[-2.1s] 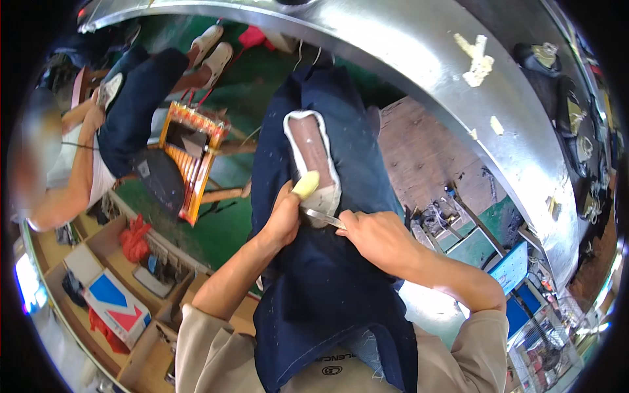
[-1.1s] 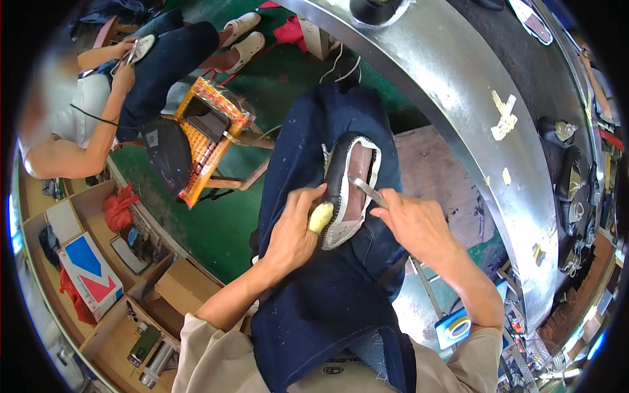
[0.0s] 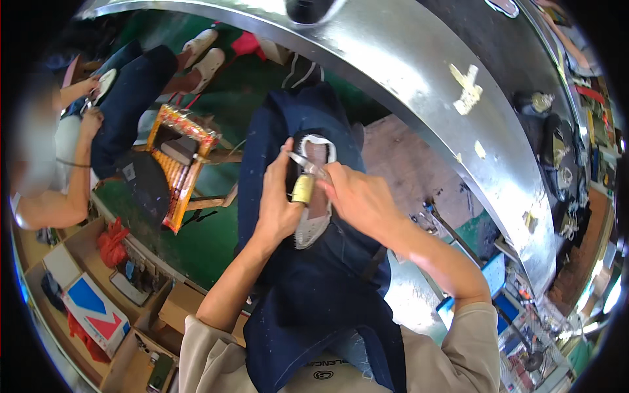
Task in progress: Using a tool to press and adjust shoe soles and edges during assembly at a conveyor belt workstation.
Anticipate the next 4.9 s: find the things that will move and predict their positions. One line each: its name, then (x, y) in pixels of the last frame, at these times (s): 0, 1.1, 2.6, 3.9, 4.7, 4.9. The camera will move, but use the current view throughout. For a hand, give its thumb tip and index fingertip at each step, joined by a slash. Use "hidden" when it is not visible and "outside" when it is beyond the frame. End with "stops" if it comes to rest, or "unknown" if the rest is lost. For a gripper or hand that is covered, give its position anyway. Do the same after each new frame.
black loafer with white-edged underside: (313, 189) (271, 215) (295, 183) (316, 181) (312, 189) (315, 190)
metal lasting pliers: (313, 168) (332, 164) (299, 190) (318, 196) (352, 162) (315, 162)
left hand: (307, 182)/(288, 142) (226, 203)/(218, 178) (276, 184)/(278, 164) (328, 216)/(285, 153) (314, 183)/(303, 157) (332, 194)/(310, 159)
right hand: (326, 184)/(338, 177) (317, 193)/(324, 178) (301, 204)/(313, 204) (329, 210)/(333, 195) (337, 184)/(345, 180) (324, 182)/(337, 172)

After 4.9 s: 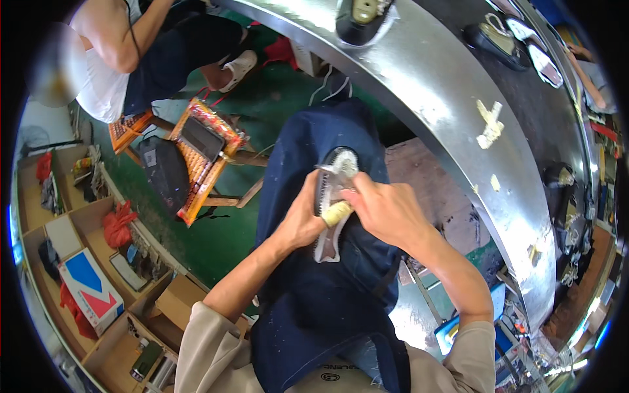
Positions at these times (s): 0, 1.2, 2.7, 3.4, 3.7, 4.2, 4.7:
black loafer with white-edged underside: (334, 204) (337, 188) (523, 87) stops
metal lasting pliers: (340, 178) (487, 141) (487, 141) (487, 141) (487, 141) (487, 141) (481, 129)
black loafer with white-edged underside: hidden hidden (497, 12) (333, 185) (353, 209) (325, 201) (349, 195)
left hand: (351, 211)/(332, 174) (311, 177)/(320, 165) (298, 178)/(299, 167) (304, 165)/(329, 147) (318, 180)/(327, 169) (303, 164)/(337, 176) (331, 151)/(331, 123)
right hand: (346, 198)/(358, 189) (357, 221)/(357, 190) (497, 15)/outside (337, 145)/(348, 121) (369, 211)/(361, 188) (374, 213)/(384, 185) (484, 145)/(491, 127)

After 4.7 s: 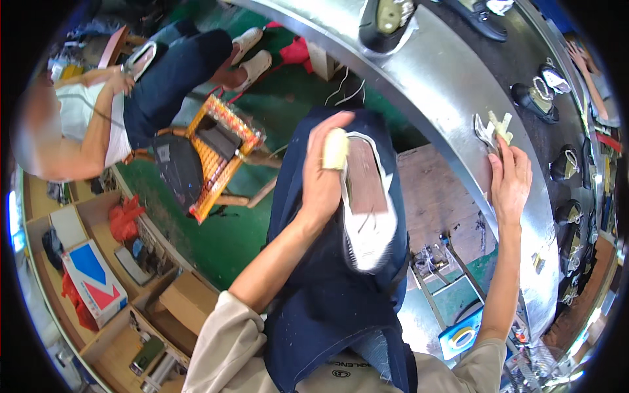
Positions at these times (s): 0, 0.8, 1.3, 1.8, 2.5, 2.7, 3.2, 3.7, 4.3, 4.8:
metal lasting pliers: (490, 140) (374, 206) (374, 210) (368, 175) (352, 242) (347, 247) (338, 236) (359, 248) (378, 215) (375, 221)
black loafer with white-edged underside: (366, 199) (351, 211) (347, 211) (351, 216) (358, 208) (349, 208) (331, 199) (342, 201) (358, 217) (350, 216)
left hand: (351, 156)/(351, 129) (345, 183)/(345, 156) (345, 177)/(351, 158) (344, 179)/(349, 159) (346, 203)/(344, 164) (315, 217)/(330, 211) (322, 206)/(337, 210) (332, 234)/(322, 208) (336, 245)/(326, 209) (341, 209)/(331, 168)
right hand: (493, 156)/(500, 139) (365, 214)/(370, 214) (372, 230)/(382, 227) (369, 191)/(378, 192) (376, 255)/(379, 247) (354, 258)/(368, 255) (337, 251)/(346, 255) (360, 262)/(372, 266) (382, 234)/(395, 229) (372, 237)/(384, 237)

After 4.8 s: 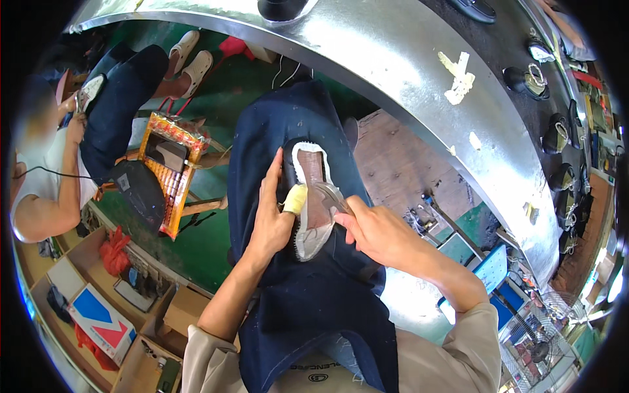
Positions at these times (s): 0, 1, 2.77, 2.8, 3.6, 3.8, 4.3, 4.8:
metal lasting pliers: (335, 199) (372, 169) (316, 231) (325, 220) (323, 185) (302, 190) (330, 156) (318, 143)
black loafer with white-edged underside: (310, 198) (312, 192) (288, 196) (289, 192) (303, 186) (298, 188) (299, 188) (285, 189)
left hand: (299, 193)/(279, 152) (273, 162)/(279, 145) (289, 200)/(256, 163) (290, 204)/(254, 166) (277, 179)/(275, 155) (270, 179)/(279, 159) (306, 185)/(283, 154) (264, 172)/(284, 156)
right hand: (334, 218)/(349, 215) (363, 187)/(354, 173) (332, 238)/(349, 234) (338, 238)/(353, 231) (325, 199)/(332, 200) (311, 208)/(323, 203) (317, 181)/(325, 169) (323, 165)/(332, 166)

